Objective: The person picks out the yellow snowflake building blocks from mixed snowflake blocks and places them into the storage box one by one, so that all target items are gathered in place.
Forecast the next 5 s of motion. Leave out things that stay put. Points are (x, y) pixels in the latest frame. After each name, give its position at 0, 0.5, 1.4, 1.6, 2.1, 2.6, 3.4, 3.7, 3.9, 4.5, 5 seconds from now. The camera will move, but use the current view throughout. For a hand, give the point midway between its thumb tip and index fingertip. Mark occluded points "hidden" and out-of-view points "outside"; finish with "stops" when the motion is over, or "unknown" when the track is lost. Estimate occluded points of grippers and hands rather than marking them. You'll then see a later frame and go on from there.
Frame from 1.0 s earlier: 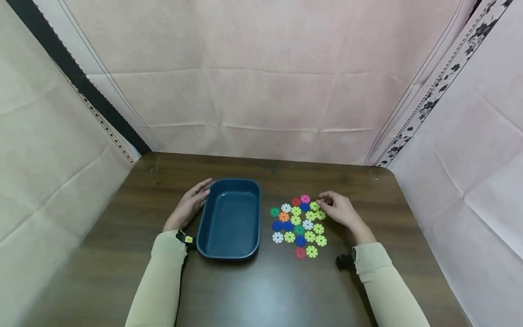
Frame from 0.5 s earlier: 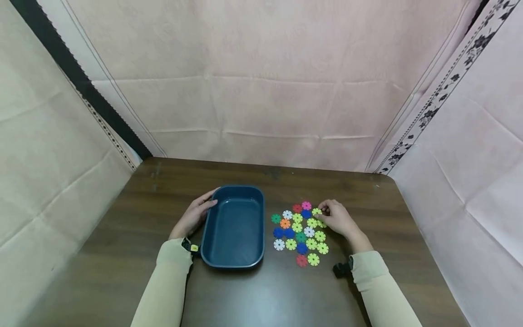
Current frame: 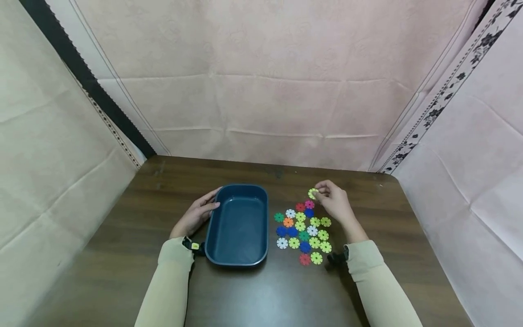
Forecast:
yellow snowflake block: (313, 193) (252, 187) (232, 207) stops
right hand: (312, 191) (251, 183) (232, 202) (232, 202) (233, 189) (260, 192) (325, 216) (331, 217) (327, 220) (329, 220) (331, 215)

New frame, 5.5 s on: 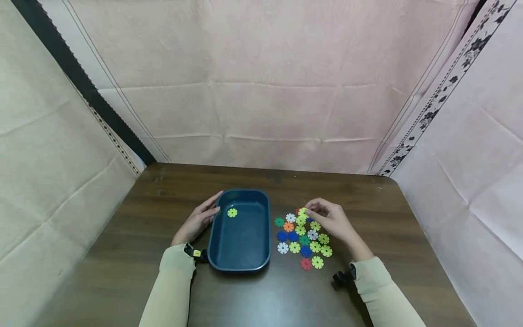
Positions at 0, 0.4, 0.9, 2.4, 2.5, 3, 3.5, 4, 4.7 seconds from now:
yellow snowflake block: (303, 213) (265, 211) (248, 213) stops
right hand: (304, 210) (265, 208) (245, 209) (239, 206) (238, 207) (238, 204) (243, 196) (266, 192) (302, 215)

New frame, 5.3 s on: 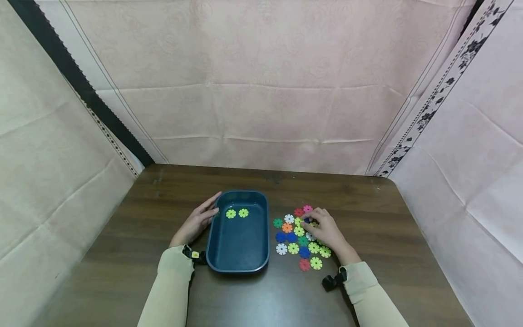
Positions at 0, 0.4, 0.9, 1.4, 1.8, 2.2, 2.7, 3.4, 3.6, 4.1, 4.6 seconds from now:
yellow snowflake block: (298, 222) (298, 222) (298, 222) (298, 222) (298, 222) (300, 223) (300, 222) (301, 223) (301, 221) (297, 218) (286, 211)
right hand: (299, 223) (299, 223) (299, 223) (299, 223) (299, 223) (301, 222) (300, 223) (300, 223) (301, 220) (296, 216) (283, 209)

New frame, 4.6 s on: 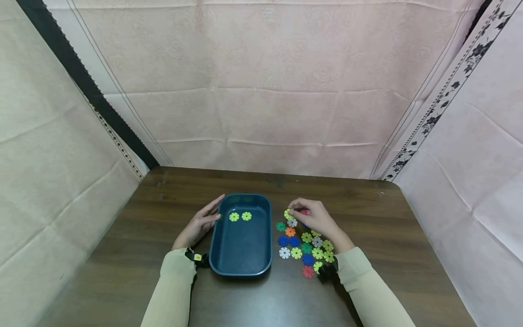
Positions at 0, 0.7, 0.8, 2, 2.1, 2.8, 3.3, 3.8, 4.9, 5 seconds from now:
yellow snowflake block: (289, 214) (260, 214) stops
right hand: (287, 212) (257, 211) (254, 213) (248, 211) (247, 210) (250, 208) (254, 208) (268, 211) (318, 230) (317, 231)

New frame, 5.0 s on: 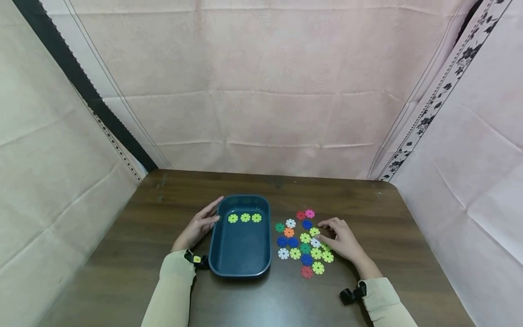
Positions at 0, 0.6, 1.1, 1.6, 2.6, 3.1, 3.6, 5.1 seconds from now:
yellow snowflake block: (315, 232) (313, 231) (312, 230) (313, 229) (307, 220) (274, 214) (242, 222) (233, 232)
right hand: (315, 232) (314, 232) (314, 230) (313, 231) (307, 219) (273, 212) (240, 219) (228, 218)

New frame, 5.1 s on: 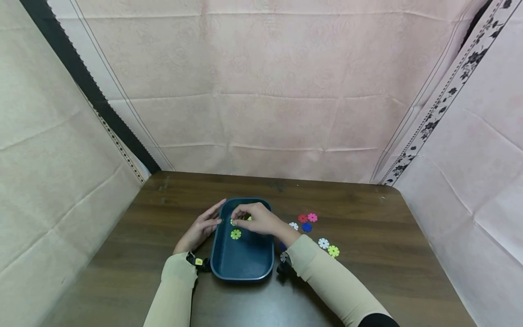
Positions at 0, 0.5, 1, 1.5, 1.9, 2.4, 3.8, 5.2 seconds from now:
right hand: (231, 221) (235, 215) (253, 211) (277, 214) (298, 221) (313, 232) (308, 239) (311, 232)

